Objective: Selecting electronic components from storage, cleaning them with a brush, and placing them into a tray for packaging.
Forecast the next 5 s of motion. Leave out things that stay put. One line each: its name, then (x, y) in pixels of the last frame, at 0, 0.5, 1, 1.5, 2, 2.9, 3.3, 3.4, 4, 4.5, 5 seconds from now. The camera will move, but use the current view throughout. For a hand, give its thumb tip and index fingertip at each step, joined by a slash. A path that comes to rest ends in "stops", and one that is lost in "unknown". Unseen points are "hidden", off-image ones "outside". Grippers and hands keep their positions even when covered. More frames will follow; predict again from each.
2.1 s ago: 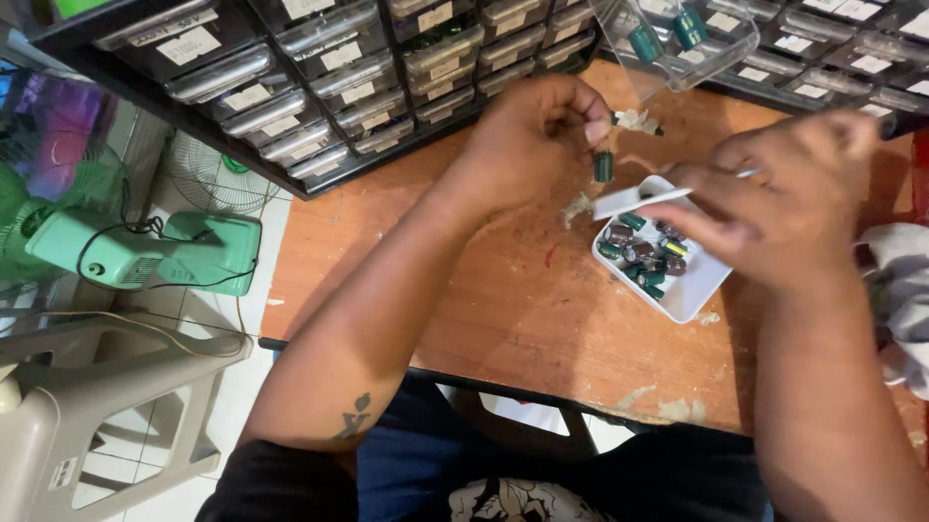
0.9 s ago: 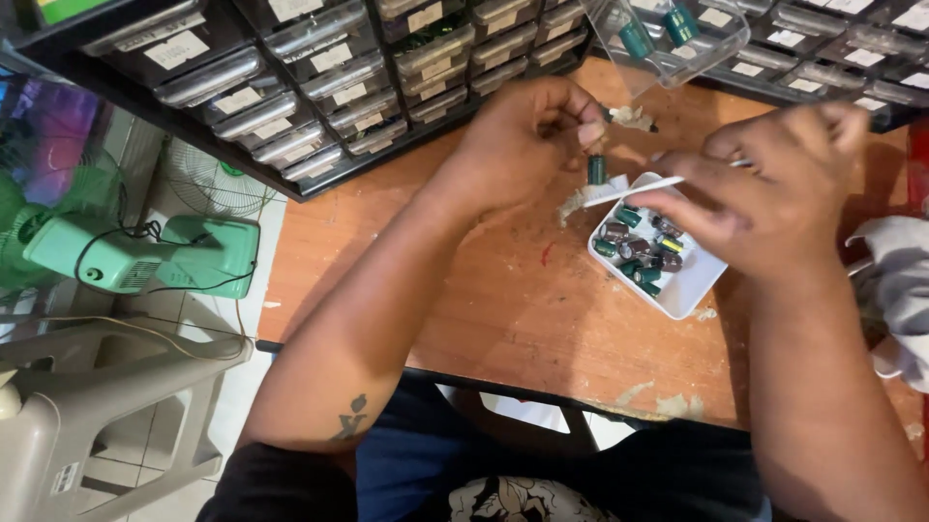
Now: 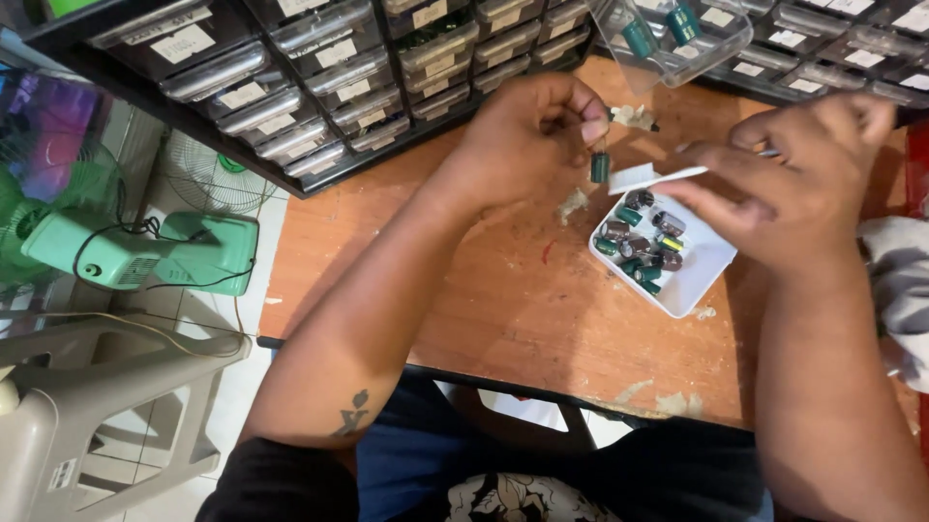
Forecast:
white toothbrush: (688, 173) (656, 189) (668, 174) (647, 192) (673, 182) (662, 192) (658, 193) (673, 185) (654, 195) (680, 179) (694, 178)
right hand: (642, 192)/(697, 160) (621, 205)/(669, 169) (620, 191)/(679, 162) (603, 211)/(649, 176) (628, 200)/(669, 168) (618, 211)/(662, 173) (613, 213)/(657, 174) (626, 209)/(671, 171) (617, 218)/(666, 175) (637, 202)/(677, 157) (647, 194)/(691, 159)

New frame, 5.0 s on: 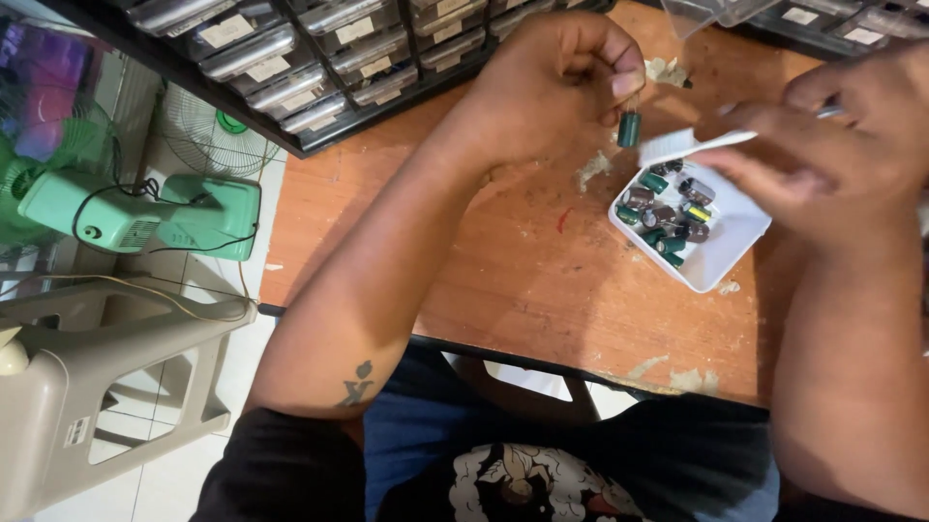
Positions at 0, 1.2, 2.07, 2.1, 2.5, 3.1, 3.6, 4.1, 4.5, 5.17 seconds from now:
white toothbrush: (730, 139) (687, 159) (703, 147) (716, 144) (712, 145) (716, 143) (690, 145) (700, 151) (702, 145) (691, 145)
left hand: (616, 85)/(632, 90) (632, 83)/(639, 89) (639, 87)/(638, 92) (635, 88)/(638, 93) (636, 91)/(636, 96) (640, 80)/(640, 80) (637, 80)/(636, 81) (637, 74)/(634, 74) (631, 76)/(637, 77) (640, 76)/(641, 74)
right hand: (676, 158)/(729, 118) (645, 171)/(700, 135) (655, 162)/(705, 125) (667, 158)/(718, 117) (668, 162)/(715, 118) (670, 159)/(723, 118) (643, 160)/(707, 125) (656, 164)/(709, 123) (649, 161)/(706, 126) (644, 158)/(698, 131)

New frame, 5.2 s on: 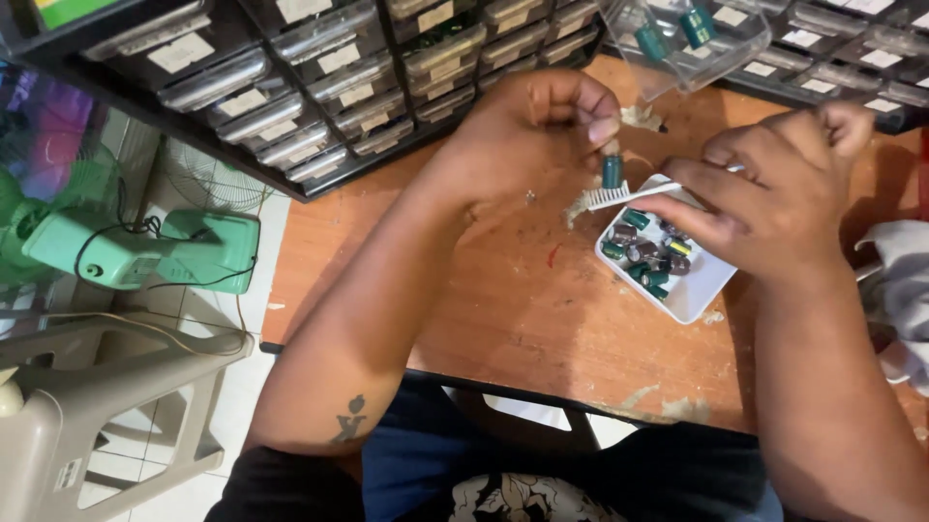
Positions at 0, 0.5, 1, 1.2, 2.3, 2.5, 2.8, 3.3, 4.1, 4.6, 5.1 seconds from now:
white toothbrush: (666, 187) (762, 140) (728, 203) (720, 198) (867, 85) (770, 104) (721, 106) (740, 97) (740, 93) (759, 98) (692, 99)
green capacitor: (611, 171) (609, 160) (638, 163) (660, 156) (682, 49) stops
green capacitor: (636, 219) (636, 219) (636, 219) (636, 219) (636, 219) (636, 219) hidden hidden hidden (641, 174) (621, 107)
left hand: (614, 129)/(616, 127) (600, 126)/(611, 119) (625, 137)/(631, 129) (609, 113)/(613, 108) (626, 171)/(639, 162) (645, 207)/(668, 190) (648, 226)/(652, 217) (631, 224)/(619, 219) (586, 209)/(615, 215) (635, 187)/(630, 173) (615, 117)/(616, 91)
right hand: (624, 199)/(672, 175) (768, 161)/(748, 145) (635, 174)/(655, 153) (655, 171)/(676, 149) (788, 92)/(803, 105) (746, 103)/(749, 103) (718, 110)/(717, 96) (730, 105)/(728, 96) (728, 98)/(730, 95) (727, 99)/(732, 98) (705, 109)/(693, 119)

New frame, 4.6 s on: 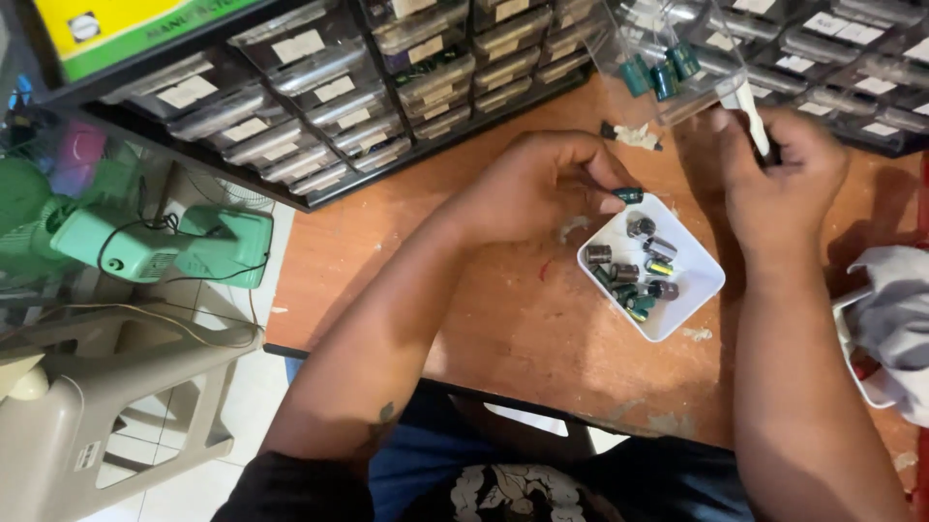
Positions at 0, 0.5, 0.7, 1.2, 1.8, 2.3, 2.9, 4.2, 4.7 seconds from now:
white toothbrush: (753, 119) (685, 120) (664, 137) (670, 137) (753, 121) (759, 147) (737, 164) (781, 141) (786, 155)
green capacitor: (629, 194) (616, 125) (615, 129) (611, 125) (634, 138) (636, 147) (637, 156) (642, 148) (633, 142)
left hand: (622, 207)/(618, 193) (608, 135)/(612, 108) (609, 132)/(620, 114) (608, 126)/(623, 113) (620, 138)/(638, 128) (622, 151)/(639, 143) (626, 159)/(644, 149) (632, 154)/(644, 142) (622, 143)/(638, 136)
right hand: (722, 119)/(727, 118) (696, 130)/(686, 139) (659, 138)/(660, 130) (665, 135)/(676, 133) (664, 142)/(683, 132) (656, 154)/(674, 137) (647, 152)/(660, 150) (680, 141)/(685, 126) (673, 148)/(687, 134)

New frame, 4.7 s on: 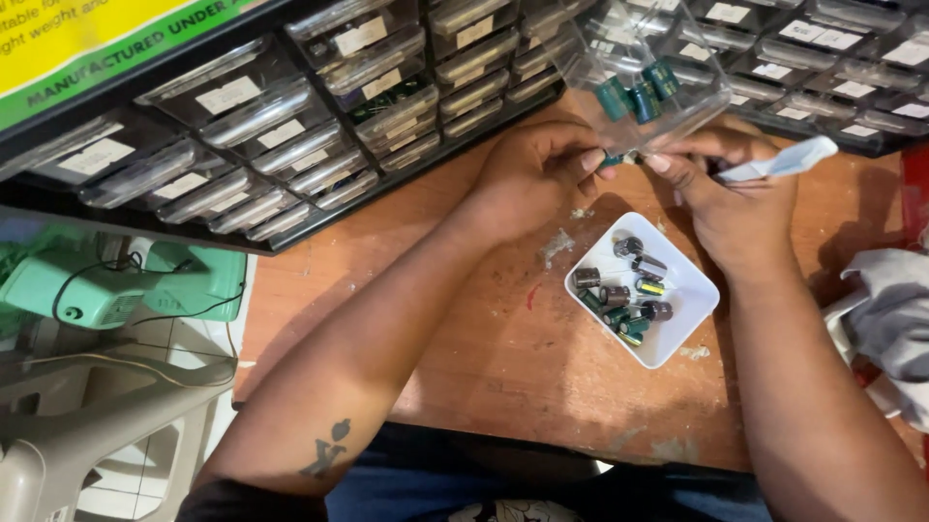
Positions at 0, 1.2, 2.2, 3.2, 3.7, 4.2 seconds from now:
white toothbrush: (769, 165) (715, 217) (738, 163) (762, 163) (760, 154) (744, 157)
green capacitor: (611, 158) (613, 167) (620, 160) (630, 151) (623, 149) (627, 157)
left hand: (600, 159)/(616, 151) (605, 170)/(620, 165) (604, 162)/(617, 143) (606, 161)/(629, 133) (610, 155)/(617, 126) (595, 162)/(609, 167)

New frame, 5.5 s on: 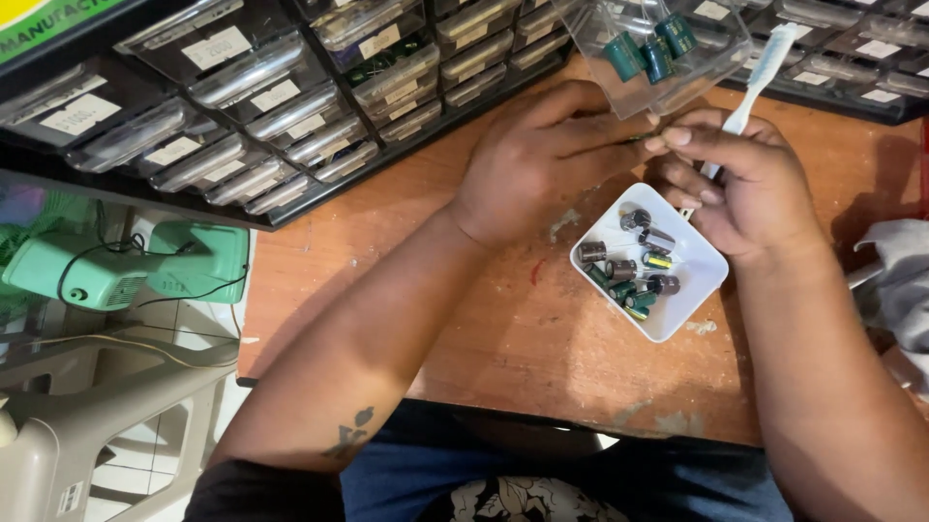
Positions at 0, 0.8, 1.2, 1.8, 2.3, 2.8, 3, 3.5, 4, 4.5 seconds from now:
white toothbrush: (737, 119) (765, 139) (743, 120) (772, 124) (746, 115) (747, 117) (712, 163) (753, 126) (706, 182) (717, 156)
left hand: (632, 152)/(653, 145) (629, 142)/(619, 126) (627, 150)/(631, 165) (631, 143)/(640, 116) (634, 147)/(649, 138) (631, 145)/(651, 123) (636, 135)/(641, 102) (645, 159)/(645, 146) (633, 149)/(643, 116) (601, 122)/(606, 115)
right hand: (675, 140)/(664, 133) (669, 121)/(679, 130) (668, 131)/(670, 130) (672, 121)/(673, 129) (671, 137)/(666, 133) (653, 137)/(658, 135) (663, 135)/(661, 133) (661, 135)/(667, 136) (655, 131)/(665, 136) (658, 121)/(670, 136)

